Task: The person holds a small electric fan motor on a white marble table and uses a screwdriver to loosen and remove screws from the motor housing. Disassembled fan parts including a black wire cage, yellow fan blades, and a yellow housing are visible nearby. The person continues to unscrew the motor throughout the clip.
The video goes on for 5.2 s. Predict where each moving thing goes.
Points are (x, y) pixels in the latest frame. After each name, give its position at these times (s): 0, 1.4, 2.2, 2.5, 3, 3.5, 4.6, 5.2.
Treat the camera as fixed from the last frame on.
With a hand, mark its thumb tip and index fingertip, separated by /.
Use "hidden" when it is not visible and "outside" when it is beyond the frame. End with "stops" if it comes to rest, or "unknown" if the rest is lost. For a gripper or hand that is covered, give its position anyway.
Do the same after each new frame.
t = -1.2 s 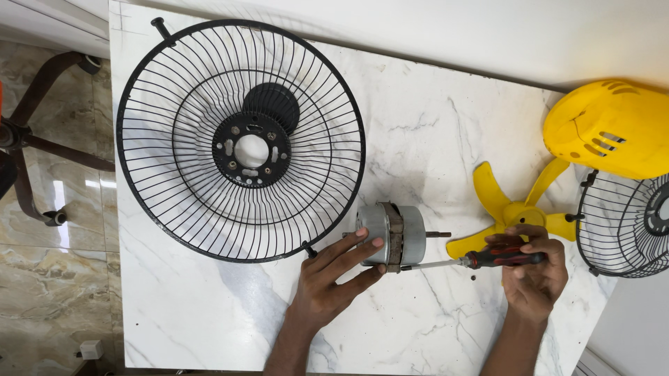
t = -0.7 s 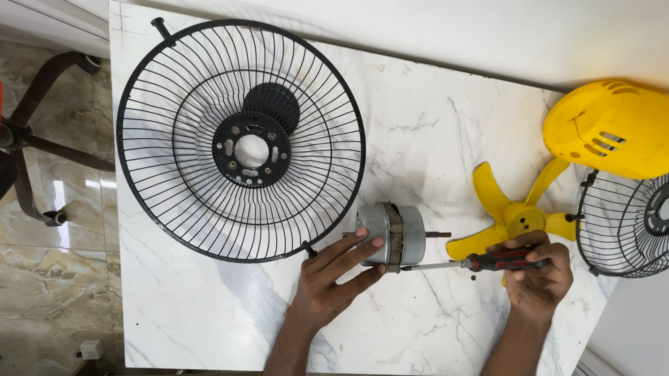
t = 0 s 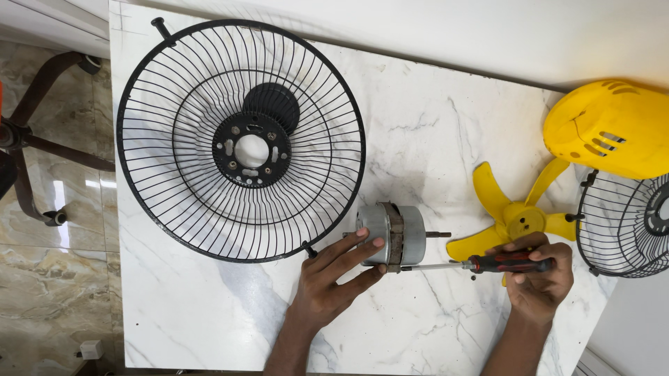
right hand: (521, 274)/(527, 254) (517, 273)/(526, 252) (532, 276)/(526, 253) (526, 281)/(533, 256) (523, 275)/(524, 251) (533, 276)/(525, 250) (540, 275)/(533, 251) (535, 283)/(535, 255)

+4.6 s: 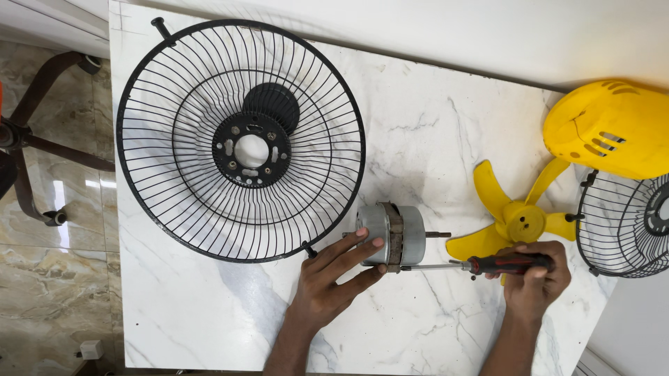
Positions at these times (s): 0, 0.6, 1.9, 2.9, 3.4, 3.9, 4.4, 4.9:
right hand: (539, 275)/(532, 251) (535, 283)/(534, 255) (525, 284)/(534, 258) (520, 281)/(541, 253) (517, 279)/(533, 258) (526, 264)/(526, 251) (520, 263)/(528, 252) (528, 271)/(538, 262)

